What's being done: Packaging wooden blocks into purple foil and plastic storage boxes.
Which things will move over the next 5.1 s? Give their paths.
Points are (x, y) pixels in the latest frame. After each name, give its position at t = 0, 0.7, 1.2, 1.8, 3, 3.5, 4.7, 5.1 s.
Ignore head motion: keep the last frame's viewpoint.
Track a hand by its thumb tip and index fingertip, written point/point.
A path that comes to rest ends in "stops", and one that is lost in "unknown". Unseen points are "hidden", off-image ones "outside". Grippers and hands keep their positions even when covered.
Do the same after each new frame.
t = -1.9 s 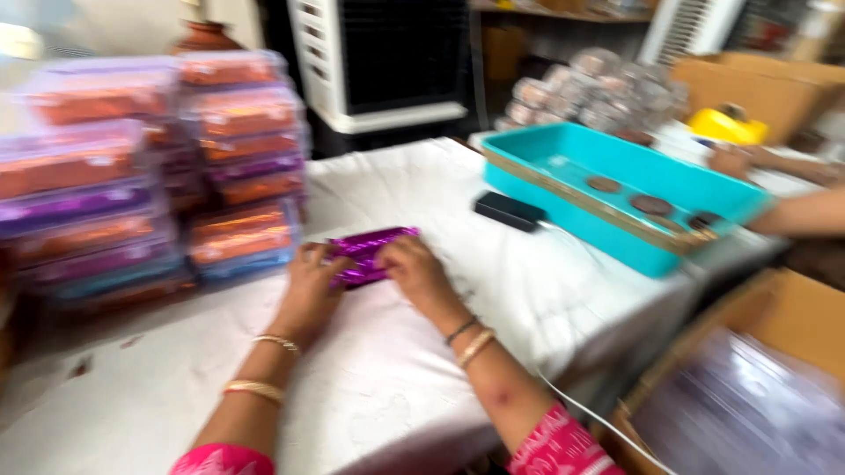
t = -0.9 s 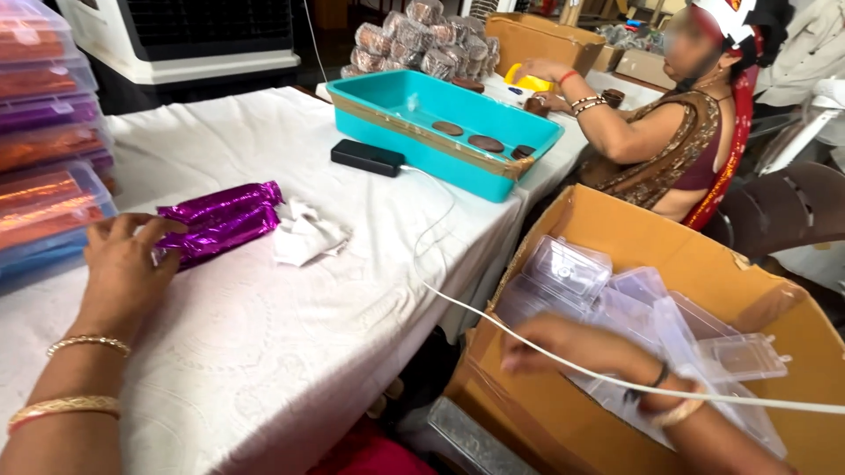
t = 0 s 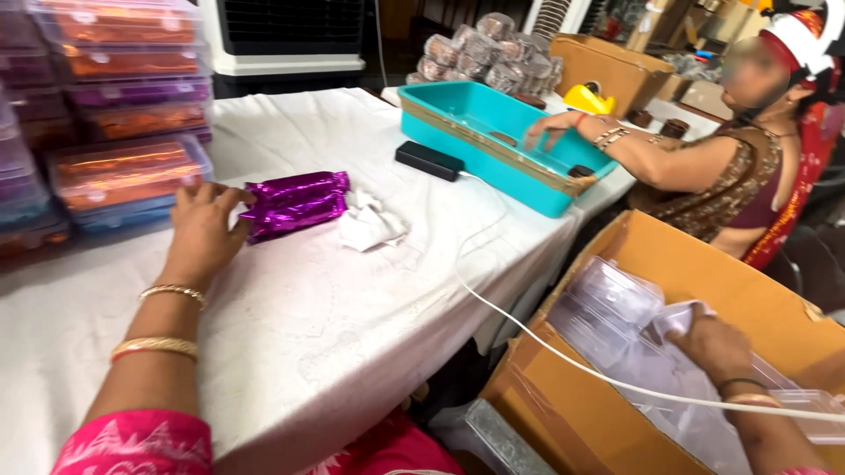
purple foil-wrapped block: (296, 216) (290, 215) (242, 230) stops
white cloth: (370, 222) (370, 222) (370, 222) (370, 222) (180, 154) (269, 169) (236, 171) (246, 178)
clear plastic hinged box: (680, 330) (671, 372) (399, 408) (227, 195) (243, 200) (236, 218) (230, 172) (240, 168)
left hand: (248, 225)/(252, 200) (243, 223)/(248, 199) (245, 202)/(248, 200) (156, 189)/(158, 156) (158, 176)/(178, 182) (164, 173)/(188, 177) (238, 196)/(177, 170) (274, 228)/(199, 163)
right hand: (667, 333)/(695, 308) (719, 359)/(711, 310) (478, 425)/(455, 351) (316, 204)/(306, 153) (185, 212)/(169, 163) (255, 171)/(258, 178) (267, 161)/(229, 170) (271, 157)/(232, 164)

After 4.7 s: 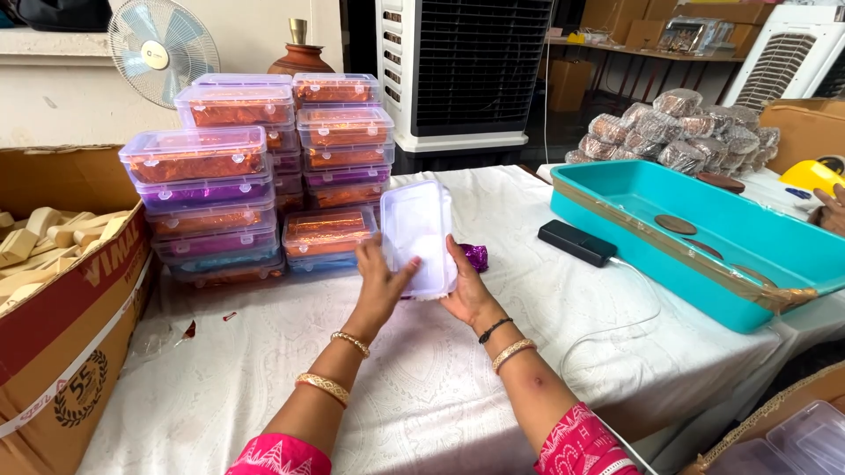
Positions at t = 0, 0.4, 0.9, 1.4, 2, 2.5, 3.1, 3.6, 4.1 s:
white cloth: (425, 244) (432, 251) (442, 249) (448, 247) (449, 251) (443, 221) (436, 258) (429, 278) (421, 240)
clear plastic hinged box: (417, 240) (426, 239) (430, 234) (427, 238) (426, 223) (402, 273) (400, 281) (400, 280) (428, 308)
left hand: (419, 261)/(379, 233) (444, 296)/(397, 231) (446, 281)/(417, 230) (443, 277)/(413, 231) (396, 245)/(378, 232) (347, 250)/(368, 255) (352, 251)/(371, 258) (352, 250)/(367, 255) (389, 258)/(405, 261)
right hand: (449, 237)/(416, 238) (454, 233)/(420, 233) (442, 240)/(422, 234) (432, 248)/(438, 226) (478, 228)/(456, 213) (447, 213)/(460, 208) (431, 272)/(427, 261) (427, 281)/(427, 258) (414, 267)/(410, 242)

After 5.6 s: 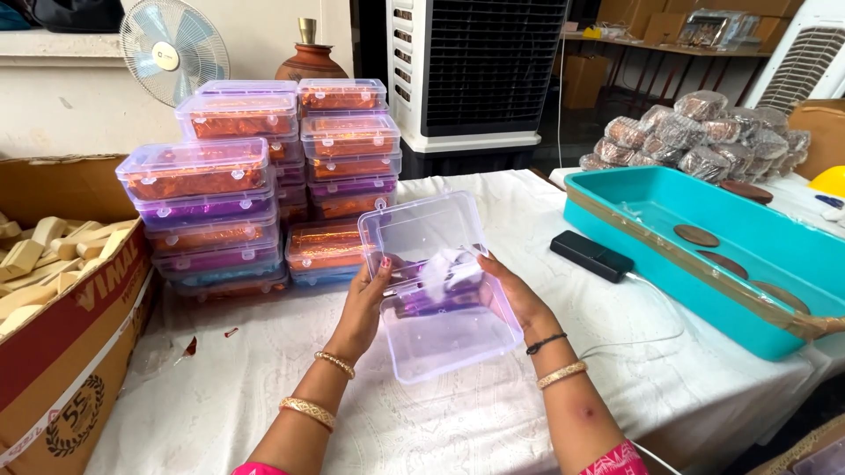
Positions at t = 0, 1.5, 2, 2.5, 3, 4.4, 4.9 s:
purple foil-wrapped block: (436, 302) (436, 302) (436, 302) (448, 293) (448, 290) (477, 279) (480, 297)
white cloth: (449, 274) hidden (300, 294) stops
clear plastic hinged box: (438, 288) (523, 279) (520, 282) (521, 283) (523, 281) (475, 300) (470, 301)
left hand: (386, 262)/(401, 266) (299, 268)/(288, 276) (419, 295)/(405, 278) (432, 305)/(422, 283) (438, 311)/(428, 283) (461, 295)/(454, 270) (461, 319)/(455, 293)
right hand: (481, 258)/(455, 250) (549, 252)/(540, 270) (544, 251)/(535, 269) (544, 254)/(537, 269) (547, 254)/(540, 272) (507, 262)/(500, 278) (494, 295)/(497, 287)

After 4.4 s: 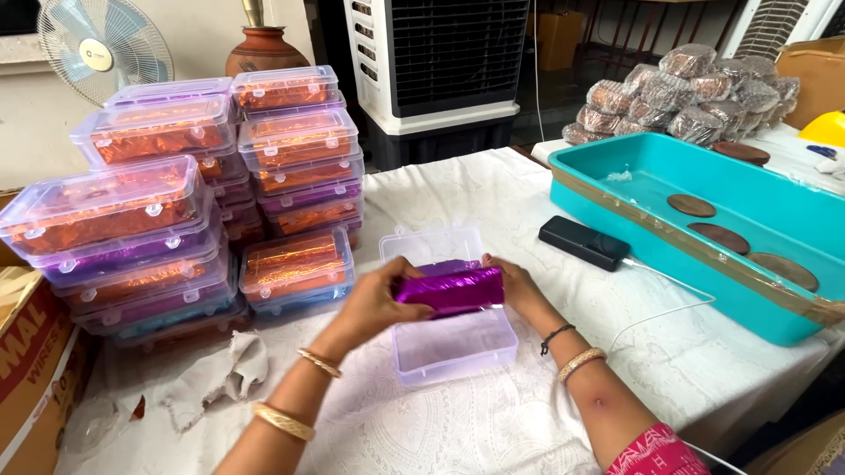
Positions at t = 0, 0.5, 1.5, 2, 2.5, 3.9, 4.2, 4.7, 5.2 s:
purple foil-wrapped block: (449, 292) (452, 316) (447, 314) (429, 312) stops
purple foil-wrapped block: (438, 268) (438, 268) (438, 268) (438, 268) (425, 279) (319, 333) (373, 322) (439, 315) (441, 323)
clear plastic hinged box: (449, 317) (443, 318) (441, 313) (442, 310) (451, 308) (433, 308) (424, 311) stops
left hand: (432, 314)/(422, 284) (437, 337)/(427, 307) (430, 332)/(423, 304) (410, 298)/(402, 289) (375, 298)/(372, 271) (314, 359)/(288, 334) (359, 347)/(340, 329) (427, 345)/(413, 326) (431, 349)/(414, 316)
right hand: (484, 260)/(479, 278) (471, 306)/(474, 295) (469, 320)/(468, 298) (481, 281)/(485, 279) (489, 277)/(493, 267) (472, 273)/(465, 264) (467, 266)/(464, 258) (464, 345)/(440, 301) (464, 340)/(455, 313)

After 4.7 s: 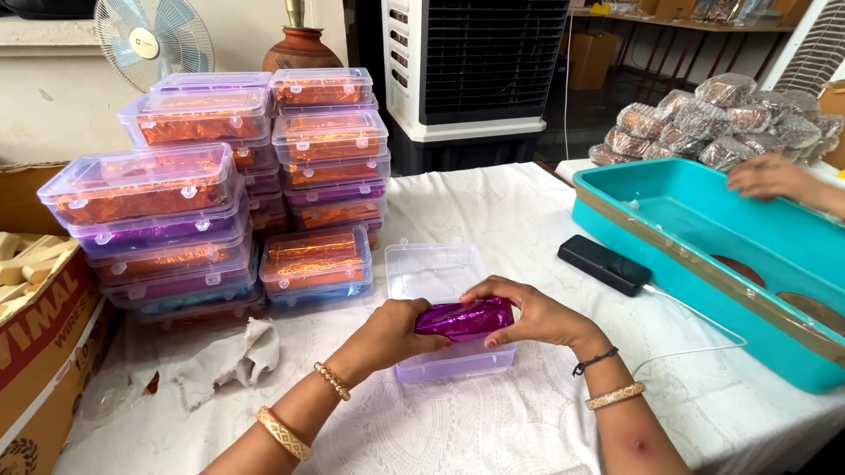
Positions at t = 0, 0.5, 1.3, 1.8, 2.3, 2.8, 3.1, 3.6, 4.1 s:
purple foil-wrapped block: (462, 319) (464, 327) (462, 332) (461, 337) (458, 335) (453, 339) stops
left hand: (446, 349)/(433, 329) (450, 353)/(436, 318) (429, 353)/(429, 339) (428, 344)/(426, 342) (434, 358)/(425, 334) (421, 333)/(418, 315) (426, 336)/(422, 323) (410, 304)/(400, 296) (392, 278)/(389, 272)
right hand: (483, 352)/(463, 306) (484, 347)/(476, 319) (487, 353)/(480, 329) (500, 339)/(496, 325) (498, 341)/(492, 322) (499, 321)/(484, 302) (495, 325)/(478, 307) (489, 289)/(487, 267) (513, 285)/(499, 284)

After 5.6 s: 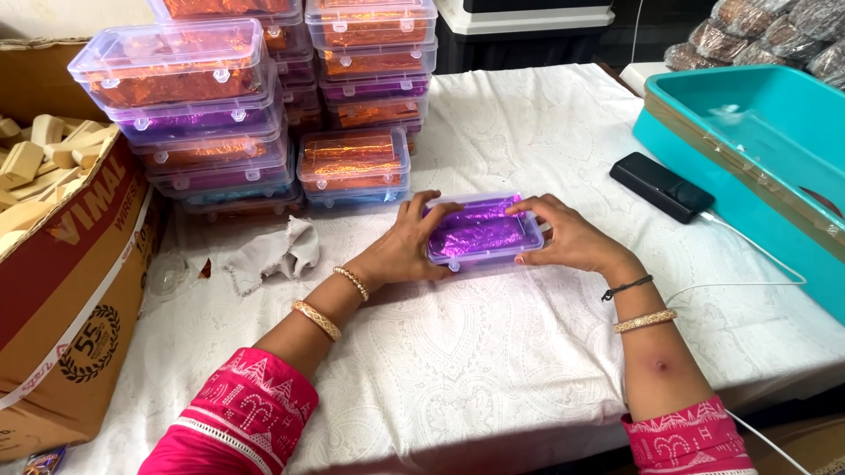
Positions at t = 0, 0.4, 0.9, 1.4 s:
purple foil-wrapped block: (478, 215) (427, 158) (365, 130) (354, 128)
purple foil-wrapped block: (483, 239) (430, 181) (368, 149) (357, 144)
clear plastic hinged box: (483, 234) (432, 176) (366, 144) (357, 141)
left hand: (450, 282)/(461, 206) (403, 225)/(405, 161) (344, 180)/(344, 141) (318, 165)/(326, 152)
right hand: (515, 265)/(506, 214) (473, 208)/(473, 168) (403, 165)/(405, 137) (388, 164)/(398, 138)

